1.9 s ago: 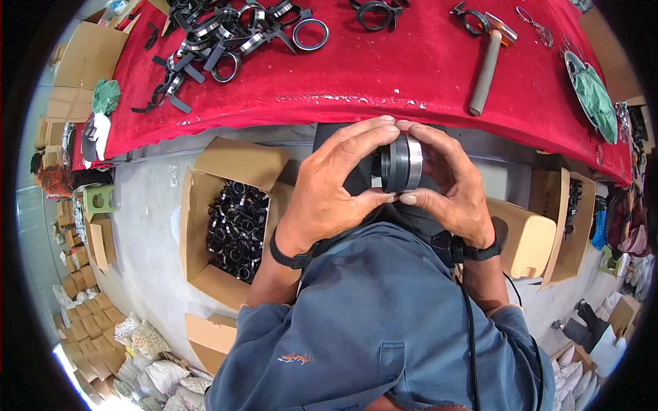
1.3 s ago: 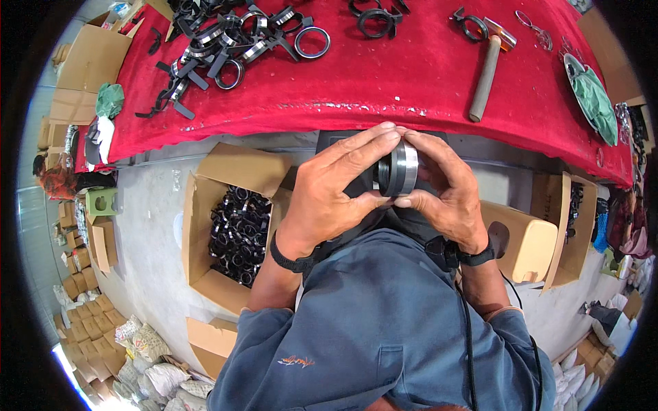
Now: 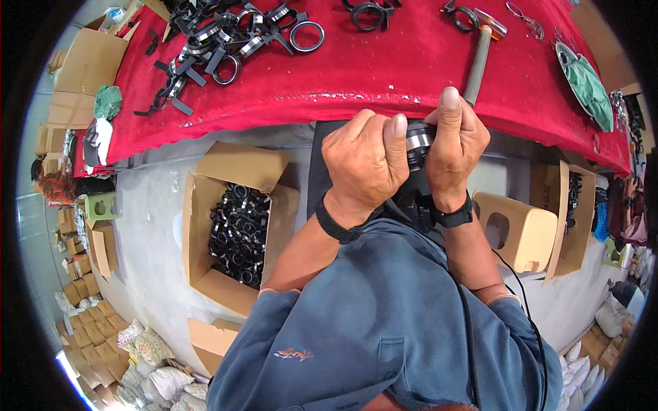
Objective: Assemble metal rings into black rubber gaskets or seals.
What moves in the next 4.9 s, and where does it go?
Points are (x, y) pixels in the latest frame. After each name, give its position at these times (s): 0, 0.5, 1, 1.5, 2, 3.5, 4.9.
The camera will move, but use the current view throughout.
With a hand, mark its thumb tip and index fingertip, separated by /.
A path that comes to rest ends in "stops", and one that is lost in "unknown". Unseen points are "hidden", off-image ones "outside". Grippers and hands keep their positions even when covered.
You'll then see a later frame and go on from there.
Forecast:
black gasket with metal band: (416, 144) (424, 125) (259, 27) (235, 16) (239, 24) stops
black rubber gasket with tab: (368, 16) (368, 16) (368, 16) (368, 16) hidden (339, 111) (379, 134)
silver metal ring: (514, 9) (514, 9) (514, 9) (514, 9) (509, 10) (428, 126) (418, 129)
left hand: (401, 115)/(389, 137) (413, 107)/(399, 122) (244, 18)/(244, 27) (240, 12)/(232, 2) (354, 37)/(344, 6) (336, 133)/(342, 109) (376, 155)/(366, 101)
right hand: (449, 86)/(432, 122) (451, 82)/(432, 115) (510, 116)/(481, 122) (539, 73)/(535, 81) (505, 8)/outside (473, 112)/(417, 91) (453, 122)/(418, 103)

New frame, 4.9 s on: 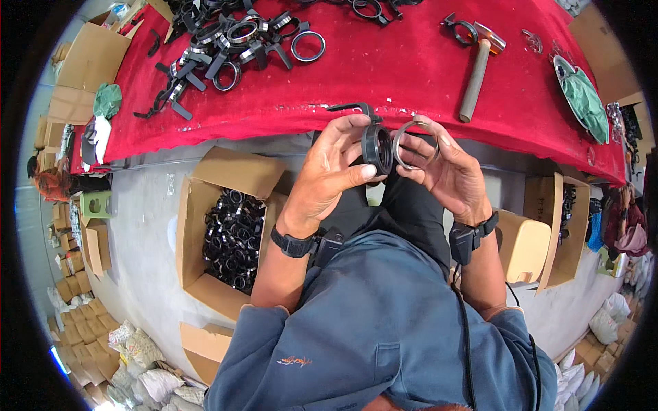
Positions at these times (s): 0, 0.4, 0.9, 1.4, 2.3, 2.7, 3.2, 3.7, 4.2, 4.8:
black rubber gasket with tab: (377, 149) (378, 154) (380, 156) (378, 160) (382, 166) (392, 161) (414, 144) (419, 116) (414, 114) (412, 108)
silver metal ring: (415, 145) (410, 147) (393, 156) (388, 162) (382, 164) (392, 159) (414, 141) (418, 121) (412, 121) (411, 116)
left hand: (373, 169)/(366, 115) (369, 159)/(358, 118) (379, 173)/(366, 117) (378, 180)/(366, 120) (353, 163)/(372, 142) (359, 128)/(363, 145) (387, 116)/(381, 139) (399, 104)/(393, 120) stops
right hand: (450, 138)/(416, 118) (414, 168)/(415, 115) (393, 188)/(397, 131) (390, 193)/(394, 136) (407, 160)/(402, 142) (419, 130)/(407, 140) (456, 97)/(429, 125) (453, 82)/(436, 112) (435, 77)/(427, 108) (435, 69)/(423, 97)

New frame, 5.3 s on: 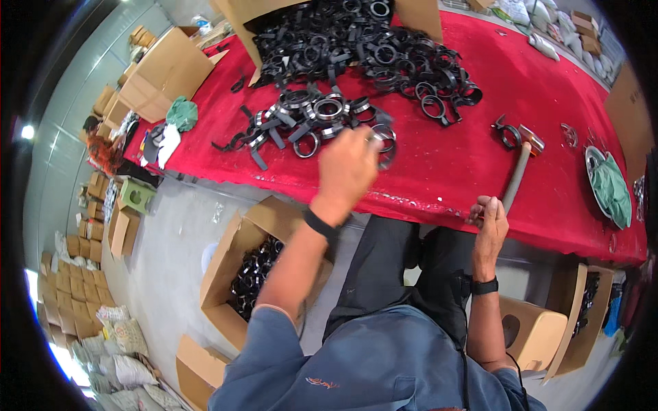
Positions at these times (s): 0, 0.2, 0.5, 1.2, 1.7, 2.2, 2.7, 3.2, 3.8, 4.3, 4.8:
black rubber gasket with tab: (380, 141) (363, 102) (359, 106) hidden hidden (355, 113) stops
silver metal ring: (380, 139) hidden hidden hidden hidden (355, 113) stops
black rubber gasket with tab: hidden hidden hidden (378, 77) (391, 65) (410, 162) (434, 214) (435, 237) (425, 227) (429, 234) (422, 247)
silver metal ring: hidden hidden hidden (568, 128) (544, 160) (543, 177) (500, 213) (484, 249) (483, 228) (486, 237) (489, 259)
left hand: (380, 143)/(374, 135) (358, 100)/(352, 95) (357, 98)/(348, 96) (386, 87)/(374, 72) (396, 81)/(388, 51) (417, 184)/(411, 136) (441, 242)/(435, 189) (443, 273)/(441, 199) (430, 242)/(425, 193) (425, 256)/(426, 199) (424, 280)/(426, 212)
right hand: (496, 196)/(478, 201) (516, 212)/(502, 216) (560, 192)/(554, 199) (567, 125)/(574, 117) (542, 164)/(551, 156) (540, 182)/(547, 162) (537, 221)/(500, 179) (516, 264)/(499, 211) (508, 219)/(477, 203) (518, 231)/(492, 204) (508, 290)/(511, 229)

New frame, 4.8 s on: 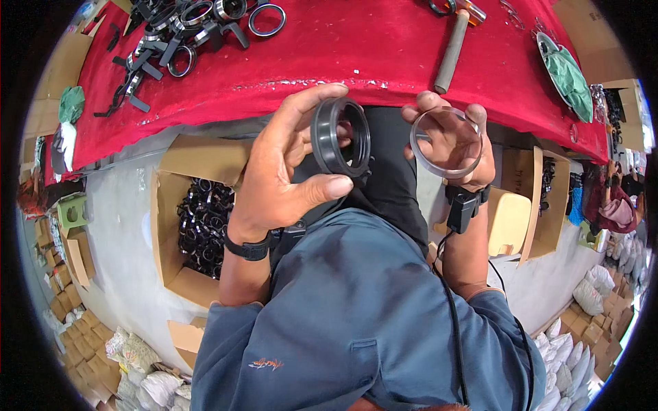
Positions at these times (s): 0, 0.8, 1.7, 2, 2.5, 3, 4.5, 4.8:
black rubber gasket with tab: (340, 138) (352, 142) (369, 151) (368, 155) (368, 162) (364, 139) (381, 122) (393, 105)
silver metal ring: (445, 142) (420, 146) (390, 152) (384, 156) (386, 160) (378, 141) (381, 123) (393, 102)
left hand: (355, 189)/(336, 87) (367, 200)/(345, 92) (366, 196)/(359, 109) (359, 190)/(361, 110) (354, 189)/(368, 117) (354, 172)/(367, 98) (360, 81)/(347, 109) (373, 52)/(357, 87)
right hand: (479, 182)/(472, 99) (447, 190)/(437, 89) (379, 197)/(387, 123) (374, 202)/(383, 128) (376, 208)/(385, 133) (366, 188)/(381, 117) (418, 58)/(407, 103) (440, 43)/(416, 88)

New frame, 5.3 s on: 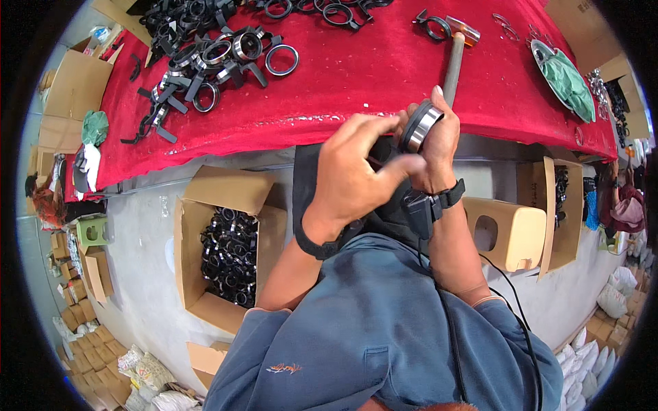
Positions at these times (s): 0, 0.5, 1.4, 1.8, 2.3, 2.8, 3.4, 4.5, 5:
black rubber gasket with tab: (417, 126) (399, 160) (375, 69) (330, 57) stops
silver metal ring: (424, 128) (403, 162) (380, 70) (331, 59) stops
black rubber gasket with tab: (436, 29) (436, 29) (436, 29) (436, 29) (436, 29) (428, 49) (418, 64) (344, 121) (379, 131)
silver metal ring: (510, 32) (510, 32) (510, 32) (509, 34) (499, 51) (501, 87) (511, 91) (444, 134) (447, 131)
left hand: (415, 149)/(396, 120) (396, 179)/(390, 154) (366, 91)/(361, 66) (331, 83)/(320, 61) (422, 39)/(409, 11) (427, 66)/(419, 56) (414, 79)/(408, 54) (327, 147)/(341, 76) (372, 165)/(364, 84)
right hand: (438, 86)/(423, 105) (411, 108)/(417, 133) (454, 79)/(450, 83) (509, 47)/(509, 37) (506, 47)/(505, 45) (498, 94)/(503, 76) (541, 111)/(505, 55) (493, 160)/(438, 74) (481, 169)/(457, 80)

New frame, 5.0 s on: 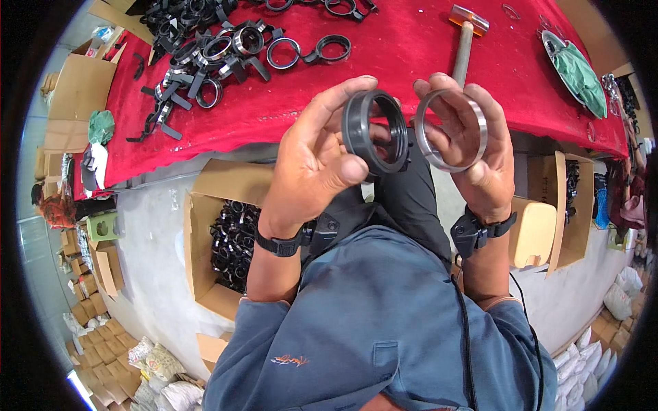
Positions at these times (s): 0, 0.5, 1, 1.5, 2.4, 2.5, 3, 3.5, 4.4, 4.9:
black rubber gasket with tab: (375, 132) (399, 147) (395, 147) (399, 147) (392, 146) (397, 149) (400, 124) (422, 153) (429, 138) (317, 16)
silver metal ring: (451, 130) (427, 144) (411, 146) (417, 144) (411, 144) (403, 147) (410, 125) (434, 158) (437, 127) (322, 13)
left hand: (368, 168)/(363, 79) (405, 198)/(387, 94) (401, 199)/(386, 97) (399, 198)/(390, 101) (396, 193)/(386, 97) (391, 199)/(385, 93) (363, 149)/(368, 106) (403, 120)/(393, 135) (418, 112)/(404, 123) (306, 3)/(295, 15)
right hand: (488, 173)/(464, 73) (425, 196)/(434, 118) (412, 195)/(419, 124) (413, 197)/(422, 125) (421, 190)/(423, 110) (446, 161)/(432, 97) (411, 140)/(423, 109) (439, 106)/(430, 133) (456, 85)/(441, 123) (492, 98)/(456, 106)

